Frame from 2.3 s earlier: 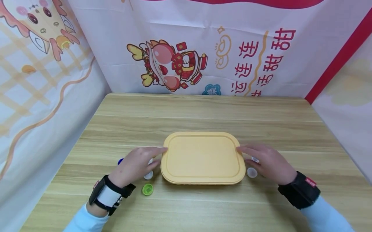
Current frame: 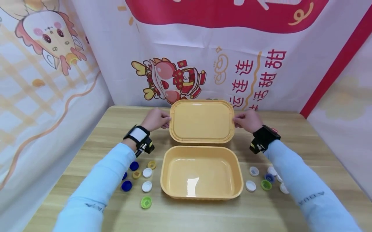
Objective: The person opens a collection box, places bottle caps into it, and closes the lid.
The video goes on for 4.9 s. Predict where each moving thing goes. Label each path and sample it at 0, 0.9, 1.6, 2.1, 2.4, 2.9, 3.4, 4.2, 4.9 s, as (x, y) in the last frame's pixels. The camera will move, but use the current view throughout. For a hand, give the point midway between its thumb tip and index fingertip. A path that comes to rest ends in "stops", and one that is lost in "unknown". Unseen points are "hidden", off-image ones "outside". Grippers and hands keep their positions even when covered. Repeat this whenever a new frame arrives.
yellow plastic lid: (202, 121) (201, 133) stops
yellow bottle cap: (152, 165) (152, 165) (152, 165) (152, 165) (152, 165) (152, 165) (152, 165) (153, 164) (181, 149)
left hand: (169, 120) (170, 131) (170, 127) (166, 125) (161, 144) (151, 164) (152, 162) (153, 166) (180, 151)
right hand: (230, 120) (225, 133) (226, 130) (227, 125) (227, 145) (229, 170) (227, 173) (227, 175) (231, 174)

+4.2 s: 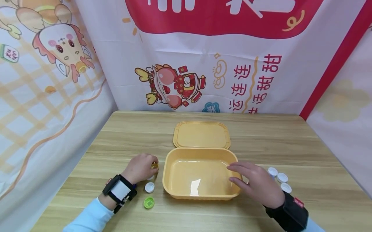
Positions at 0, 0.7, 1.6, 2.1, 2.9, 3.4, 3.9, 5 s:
yellow bottle cap: (155, 165) (182, 149) hidden hidden (222, 165) stops
dark blue bottle cap: (138, 167) (138, 167) (138, 167) (138, 167) (138, 167) (138, 167) (138, 167) (153, 148)
left hand: (155, 167) (181, 152) (219, 164) (222, 164) (203, 155) (157, 153) (138, 160) (155, 152)
right hand: (226, 174) (229, 173) (233, 173) (233, 174) (242, 167) (245, 165) stops

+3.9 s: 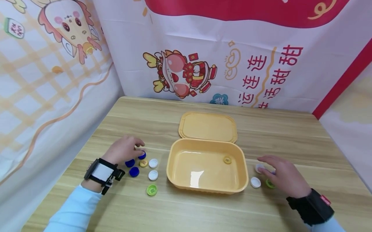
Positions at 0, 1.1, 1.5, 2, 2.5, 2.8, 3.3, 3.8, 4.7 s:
dark blue bottle cap: (142, 155) (158, 138) (197, 140) (219, 155) (219, 156) stops
left hand: (142, 149) (160, 142) (197, 145) (214, 156) (218, 157) (218, 157) (216, 157) (193, 142) (135, 155)

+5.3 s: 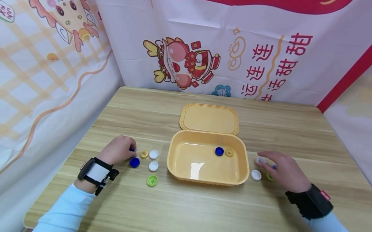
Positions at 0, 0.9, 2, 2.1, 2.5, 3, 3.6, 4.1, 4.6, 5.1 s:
dark blue bottle cap: (132, 151) (165, 131) (216, 145) hidden hidden hidden (211, 151) stops
left hand: (133, 153) (166, 135) (212, 146) (213, 147) (214, 149) (214, 149) (211, 148) (186, 134) (151, 137) (146, 143)

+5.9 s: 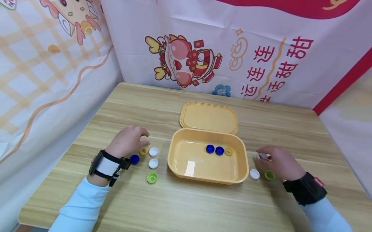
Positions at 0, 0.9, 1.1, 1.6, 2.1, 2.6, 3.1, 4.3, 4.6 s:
white bottle cap with inner marking: (263, 156) (221, 134) (206, 135) (184, 145) stops
right hand: (254, 156) (211, 137) (197, 137) (180, 147) (179, 147) (178, 147) (201, 137) (267, 155) (268, 158)

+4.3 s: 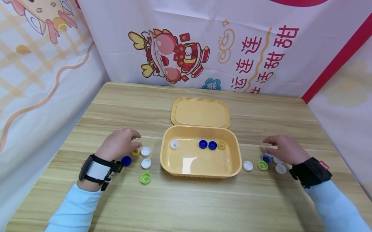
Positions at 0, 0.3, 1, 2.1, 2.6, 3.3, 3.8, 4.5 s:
white bottle cap: (269, 151) (269, 151) (269, 152) (214, 134) (180, 147) hidden hidden (171, 159)
right hand: (259, 147) (260, 150) (260, 151) (205, 137) (176, 148) (168, 160) (168, 160) (177, 149)

